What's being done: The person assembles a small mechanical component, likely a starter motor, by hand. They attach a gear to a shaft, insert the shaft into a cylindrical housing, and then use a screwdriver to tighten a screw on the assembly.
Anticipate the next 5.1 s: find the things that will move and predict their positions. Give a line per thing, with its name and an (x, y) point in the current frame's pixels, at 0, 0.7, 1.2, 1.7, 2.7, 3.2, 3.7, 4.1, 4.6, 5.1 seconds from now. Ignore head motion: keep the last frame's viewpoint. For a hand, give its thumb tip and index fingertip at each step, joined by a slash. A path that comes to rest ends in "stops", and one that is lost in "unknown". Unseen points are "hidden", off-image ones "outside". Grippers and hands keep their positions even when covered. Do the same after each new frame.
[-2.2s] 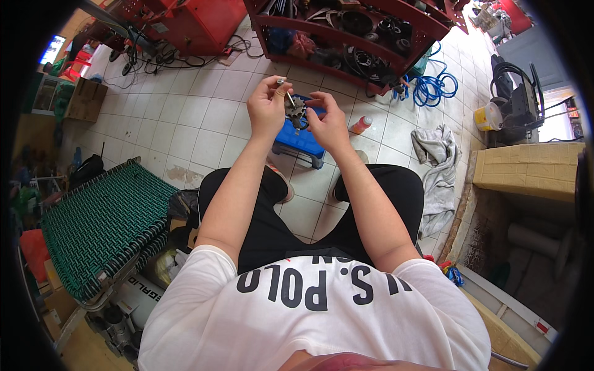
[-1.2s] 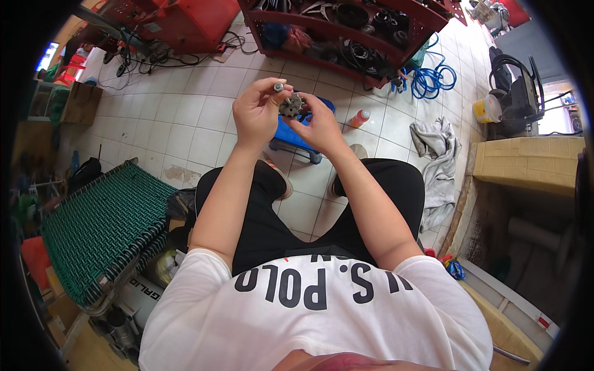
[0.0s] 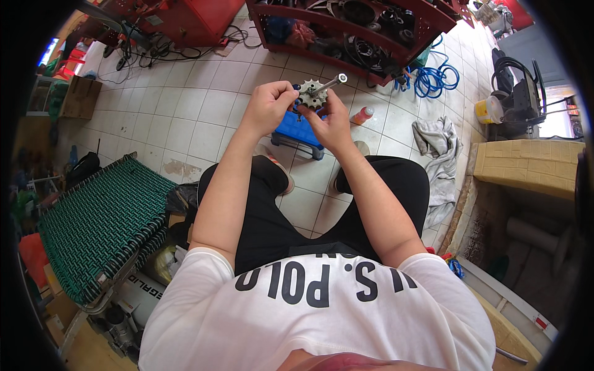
left hand: (295, 92)/(292, 103) (300, 92)/(296, 89) (317, 111)/(307, 77) (323, 115)/(314, 85) (320, 111)/(312, 82) (323, 112)/(314, 83) (323, 108)/(309, 78) (316, 101)/(303, 71) (315, 108)/(308, 77) (320, 102)/(303, 76)
right hand: (299, 109)/(308, 91) (302, 106)/(310, 90) (304, 112)/(307, 88) (329, 82)/(334, 79) (325, 86)/(327, 83) (322, 87)/(325, 78) (337, 79)/(335, 72) (321, 92)/(320, 78) (320, 96)/(317, 85) (332, 83)/(329, 83)

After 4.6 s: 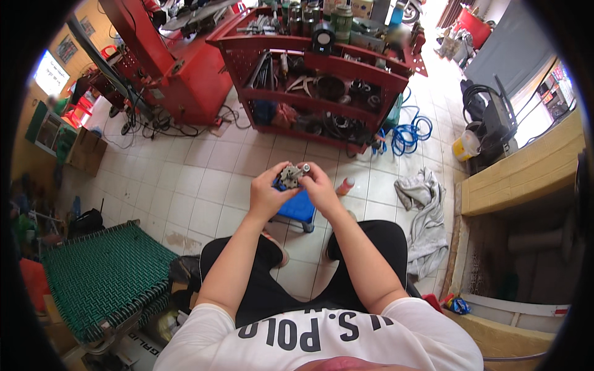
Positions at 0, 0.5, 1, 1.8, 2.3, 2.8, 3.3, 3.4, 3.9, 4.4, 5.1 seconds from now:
metal cylindrical assembly with gear and long shaft: (291, 176) (287, 173) (286, 173) (286, 172) (275, 173) (279, 173) (284, 170) stops
left hand: (295, 189)/(287, 163) (298, 184)/(283, 162) (297, 183)/(283, 161) (297, 182)/(282, 161) (257, 157)/(268, 160) (263, 156)/(275, 162) (253, 154)/(266, 152) (253, 154)/(262, 147) (251, 154)/(253, 148) (250, 153)/(254, 148) (252, 151)/(259, 146)
right hand: (299, 178)/(296, 168) (307, 166)/(305, 165) (312, 164)/(308, 170) (311, 164)/(304, 165) (302, 166)/(301, 165) (291, 175)/(290, 175) (302, 172)/(293, 178) (303, 172)/(294, 181) (303, 173)/(291, 188) stops

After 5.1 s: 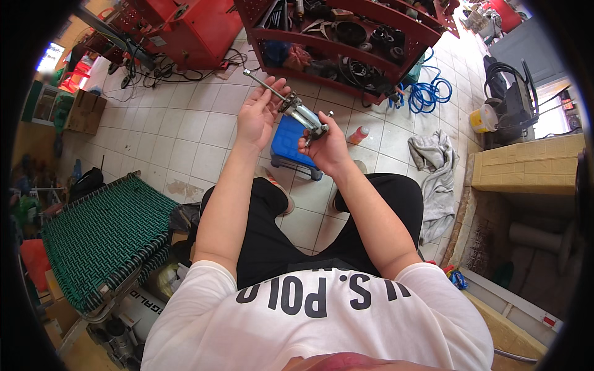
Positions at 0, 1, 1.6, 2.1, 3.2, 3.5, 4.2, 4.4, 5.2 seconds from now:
metal cylindrical assembly with gear and long shaft: (299, 111) (283, 130) (285, 129) (289, 127) (296, 123) stops
left hand: (264, 85)/(272, 81) (259, 90)/(257, 96) (253, 91)/(263, 91) (253, 91)/(266, 91) (275, 94)/(284, 92) (275, 95)/(278, 94) (282, 98)/(287, 92) (282, 98)/(286, 94) (277, 92)/(285, 89)
right hand: (322, 112)/(308, 128) (305, 129)/(291, 140) (306, 128)/(293, 138) (309, 127)/(295, 137) (315, 126)/(300, 136) stops

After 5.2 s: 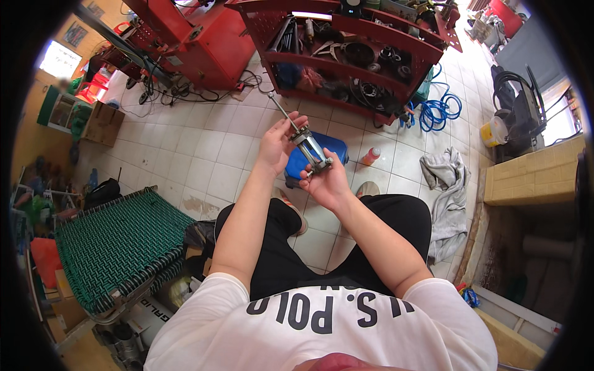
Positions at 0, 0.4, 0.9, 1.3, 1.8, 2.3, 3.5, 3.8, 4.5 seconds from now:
left hand: (287, 117)/(295, 114) (289, 119)/(293, 114) (289, 124)/(293, 115) (288, 127)/(290, 118) (289, 124)/(291, 116) (290, 124)/(293, 118) (279, 123)/(283, 115) (278, 122)/(281, 112) (259, 109)/(271, 103)

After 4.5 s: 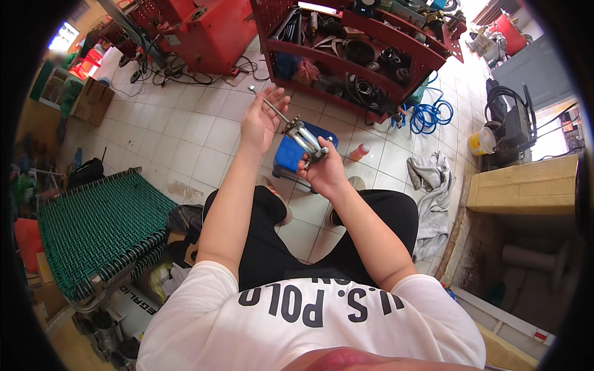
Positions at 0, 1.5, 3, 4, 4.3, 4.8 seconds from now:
metal cylindrical assembly with gear and long shaft: (302, 136) (289, 142) (300, 136) (300, 135) (292, 142) (303, 133)
left hand: (260, 93)/(272, 89) (246, 96)/(256, 106) (261, 94)/(274, 93) (261, 95)/(269, 95) (238, 97)/(253, 106) (251, 96)/(268, 87)
right hand: (322, 137)/(307, 150) (310, 140)/(300, 152) (319, 137)/(308, 148) (320, 136)/(308, 148) (312, 139)/(302, 153) (323, 134)/(310, 144)

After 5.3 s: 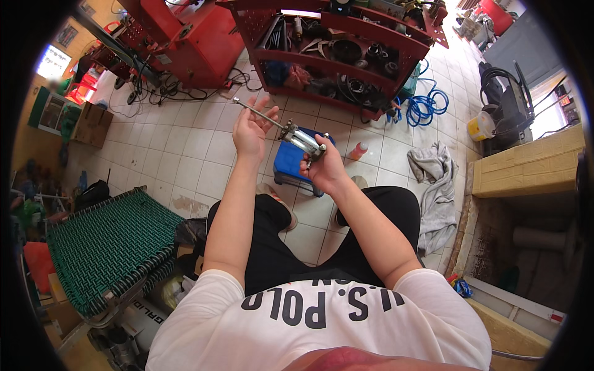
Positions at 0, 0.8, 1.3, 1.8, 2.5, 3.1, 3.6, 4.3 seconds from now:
metal cylindrical assembly with gear and long shaft: (298, 137) (298, 137) (298, 137) (298, 137) (298, 136) (299, 137) (300, 137) (287, 129)
left hand: (247, 104)/(256, 98) (253, 106)/(258, 100) (251, 105)/(253, 105) (249, 104)/(255, 101) (251, 107)/(254, 103) (252, 105)/(255, 107) (265, 107)/(276, 109) (283, 114)/(289, 116)

